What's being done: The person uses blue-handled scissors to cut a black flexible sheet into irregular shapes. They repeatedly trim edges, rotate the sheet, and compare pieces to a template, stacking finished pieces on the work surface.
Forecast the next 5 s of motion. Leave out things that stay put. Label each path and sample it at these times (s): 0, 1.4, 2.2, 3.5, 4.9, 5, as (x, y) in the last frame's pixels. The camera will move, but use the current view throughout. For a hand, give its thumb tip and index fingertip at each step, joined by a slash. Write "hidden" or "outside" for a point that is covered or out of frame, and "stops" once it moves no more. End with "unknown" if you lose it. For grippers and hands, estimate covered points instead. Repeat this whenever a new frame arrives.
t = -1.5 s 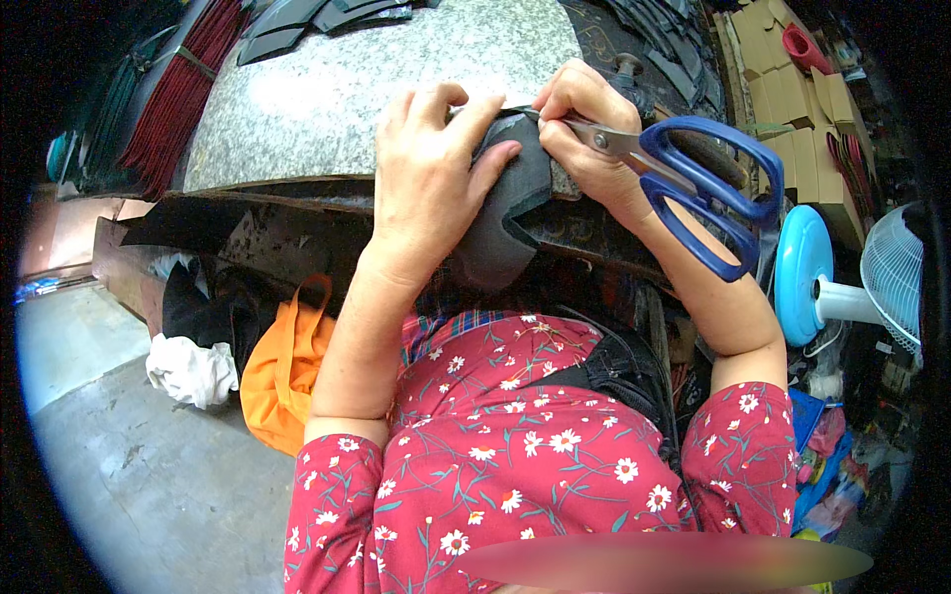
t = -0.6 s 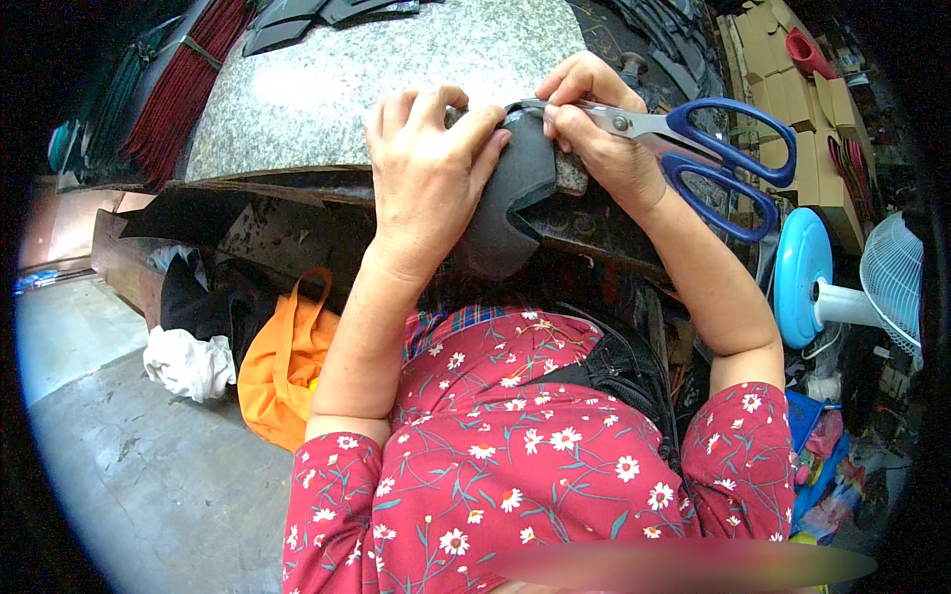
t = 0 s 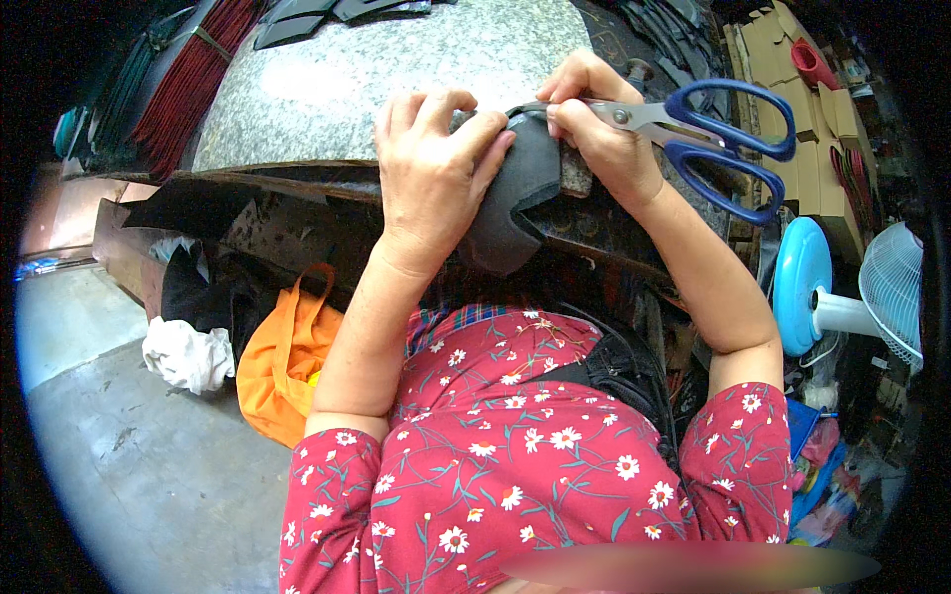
blue-handled scissors: (658, 125) (660, 124) (659, 115) (649, 114) (641, 125) (640, 119)
right hand: (551, 103)/(550, 102) (550, 111)/(549, 108) (550, 110)/(549, 108) (545, 116)/(544, 116) (536, 128)/(535, 123) (538, 130)/(537, 125)

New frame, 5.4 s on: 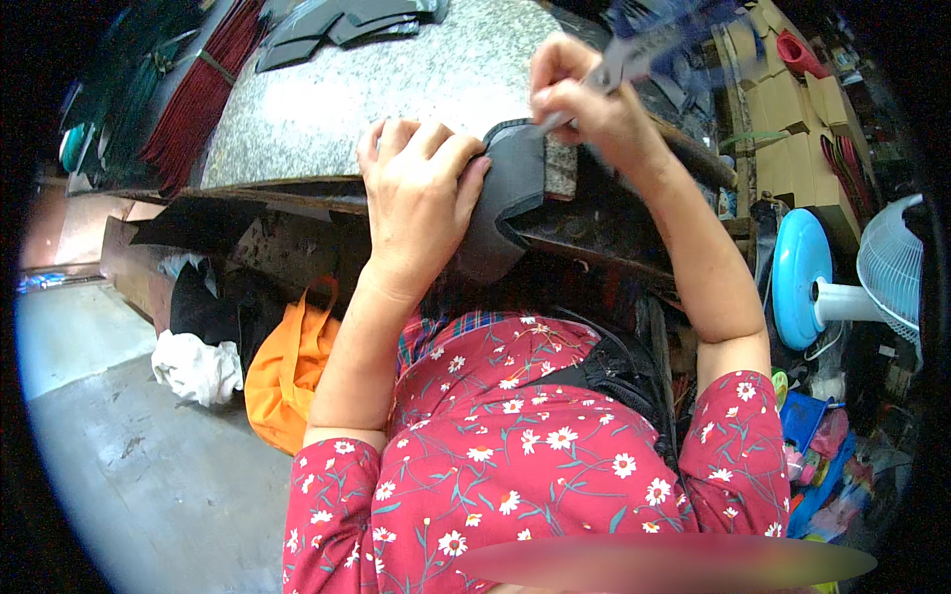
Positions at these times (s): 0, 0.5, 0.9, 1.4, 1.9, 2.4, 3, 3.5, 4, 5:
blue-handled scissors: (636, 56) (616, 55) stops
black notched leather piece: (499, 190) (461, 170) (434, 132) (427, 132) (410, 54) (542, 147) (540, 155) (535, 167) (529, 163) (528, 172)
left hand: (482, 162)/(475, 148) (460, 119)/(452, 115) (465, 86)/(456, 83) (461, 85)/(453, 79) outside (455, 106)/(462, 87) (488, 148)/(486, 138) (496, 133)/(488, 122) (495, 127)/(487, 119) (503, 116)/(493, 122)
right hand: (543, 97)/(539, 93) (624, 76)/(639, 65) outside/(368, 565) (407, 567)/(405, 497) (588, 40)/(546, 123) (543, 128)/(533, 118) (547, 135)/(539, 129) (524, 136)/(507, 125) (523, 121)/(508, 117) (514, 136)/(501, 125)

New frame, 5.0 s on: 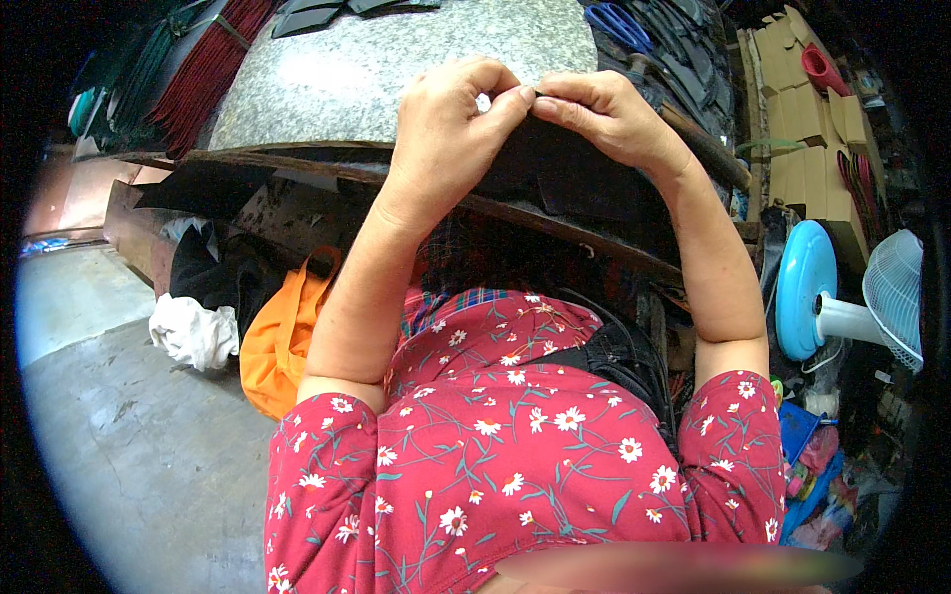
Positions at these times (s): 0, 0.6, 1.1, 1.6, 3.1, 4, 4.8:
black notched leather piece: (544, 151) (531, 125) (529, 159) (526, 155) (523, 81) (542, 94) (557, 122)
left hand: (523, 93)/(512, 98) (501, 104)/(505, 75) (507, 100)/(512, 114) (492, 91)/(494, 95) (479, 84)/(494, 95) (516, 104)/(510, 29) (507, 111)/(503, 98)
right hand: (532, 113)/(519, 103) (546, 75)/(531, 80) (523, 109)/(527, 108) (518, 110)/(515, 108) (521, 156)/(504, 82) (573, 122)/(537, 86) (557, 96)/(539, 82)

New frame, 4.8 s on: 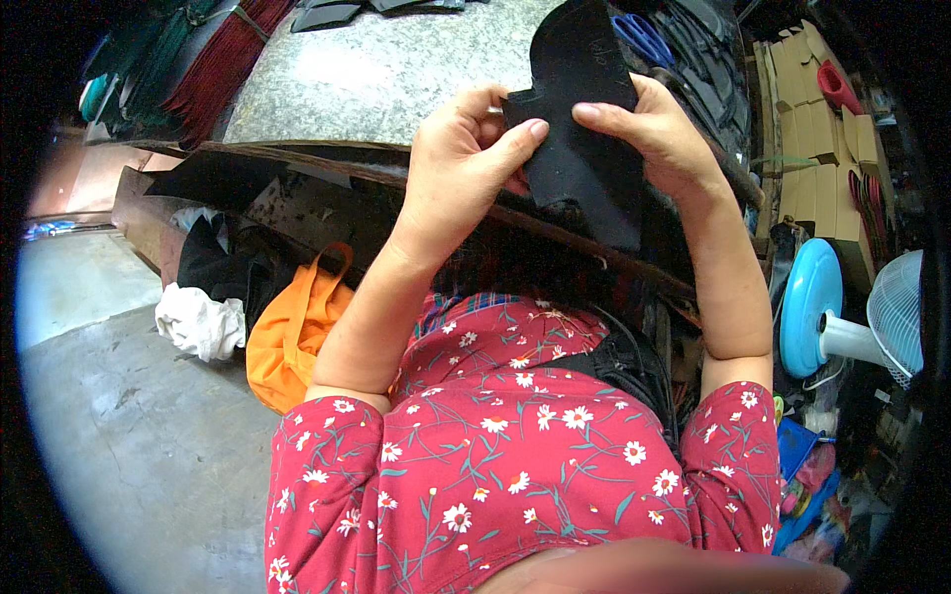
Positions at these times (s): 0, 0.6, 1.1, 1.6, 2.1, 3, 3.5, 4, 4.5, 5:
black notched leather piece: (580, 134) (582, 141) (574, 150) (554, 157) (547, 168) (546, 161) (550, 159) (543, 177) (549, 168) (548, 163)
left hand: (532, 120)/(527, 107) (518, 136)/(514, 123) (510, 136)/(510, 126) (526, 125)/(517, 111) (515, 133)/(513, 119) (522, 124)/(516, 114) (534, 122)/(524, 119) (538, 158)/(535, 95) (528, 149)/(530, 130) (526, 133)/(524, 119)
right hand: (581, 108)/(563, 91) (572, 125)/(560, 108) (572, 104)/(558, 107) (567, 118)/(550, 101) (574, 102)/(559, 96) (567, 121)/(561, 111) (559, 125)/(558, 117) (585, 115)/(577, 104) (597, 106)/(586, 88) (594, 101)/(584, 89)

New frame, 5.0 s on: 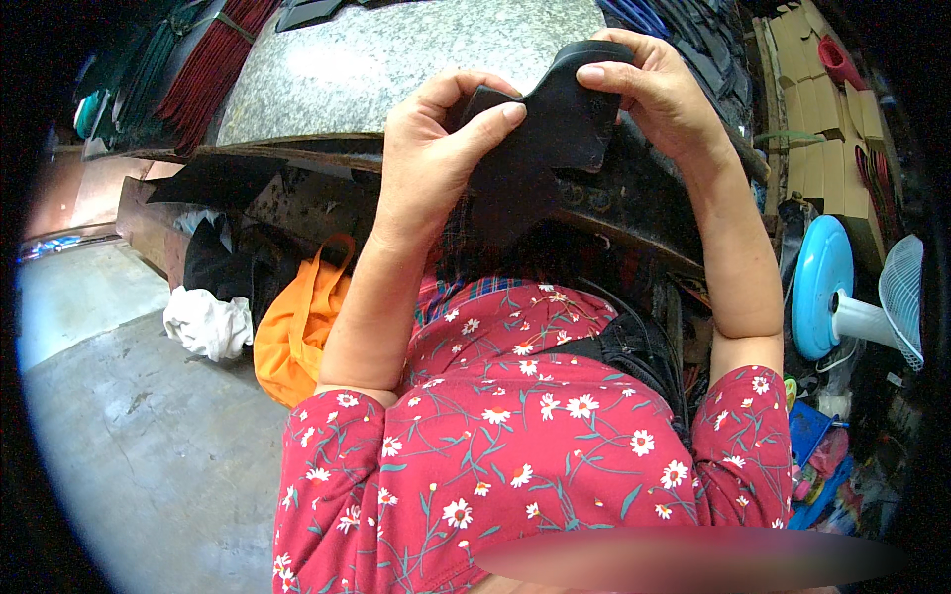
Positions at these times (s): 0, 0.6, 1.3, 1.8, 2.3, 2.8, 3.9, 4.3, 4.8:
blue-handled scissors: (657, 30) (657, 30) (657, 30) (657, 30) (657, 30) (647, 28) (631, 93) (675, 85) (634, 162)
black notched leather piece: (539, 143) (527, 67) (523, 90) (537, 102) (561, 149) (575, 119) (526, 144) (532, 139) (539, 145)
left hand: (514, 113)/(511, 99) (446, 76)/(444, 50) (477, 89)/(498, 82) (479, 96)/(491, 108) (508, 120)/(503, 135) (532, 96)/(525, 95) (476, 107)/(482, 105) (481, 104)/(484, 103) (508, 96)/(511, 91)
right hand: (583, 76)/(573, 65) (615, 37)/(613, 21) (538, 174)/(512, 141) (509, 242)/(510, 163) (698, 34)/(699, 33) (626, 13)/outside (641, 109)/(653, 66) (697, 145)/(694, 96) (644, 225)/(679, 159)

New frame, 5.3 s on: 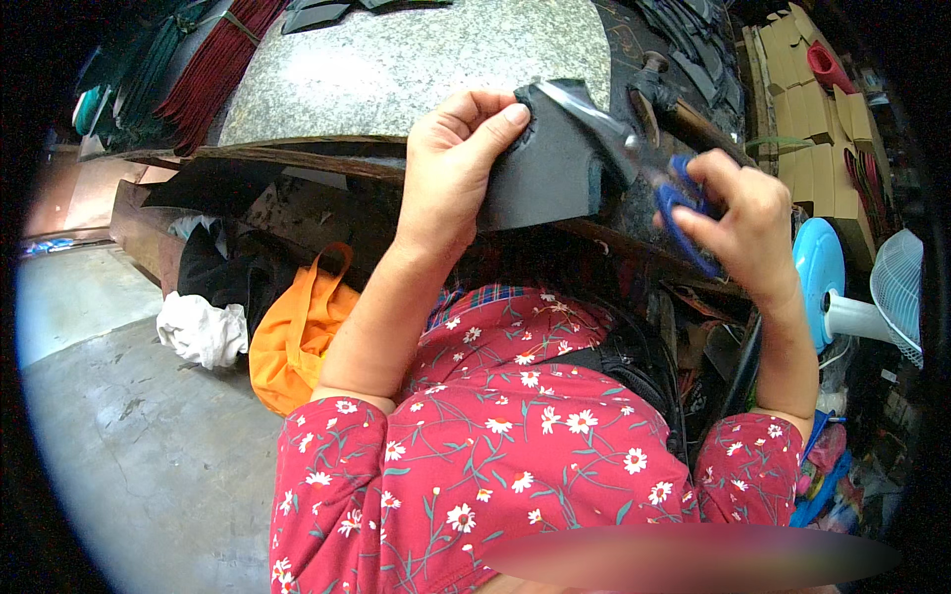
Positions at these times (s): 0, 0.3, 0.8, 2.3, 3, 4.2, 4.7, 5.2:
blue-handled scissors: (648, 166) (712, 75) (684, 61) (698, 80) (569, 94) (669, 85) (675, 130) (677, 133)
black notched leather piece: (556, 154) (561, 154) (561, 154) (575, 122) (528, 99) (567, 131) stops
left hand: (523, 112)/(526, 108) (517, 114)/(523, 121) (510, 105)/(520, 109) (514, 102)/(504, 69) (623, 132)/(580, 85) (520, 119)/(517, 92) (525, 122)/(523, 104) (523, 118)/(523, 102)
right hand: (673, 204)/(695, 171) (721, 97)/(735, 90) (646, 136)/(654, 77) (711, 106)/(722, 82) (593, 151)/(596, 107) (571, 74)/(579, 66) (577, 107)/(589, 99) (582, 105)/(590, 97)

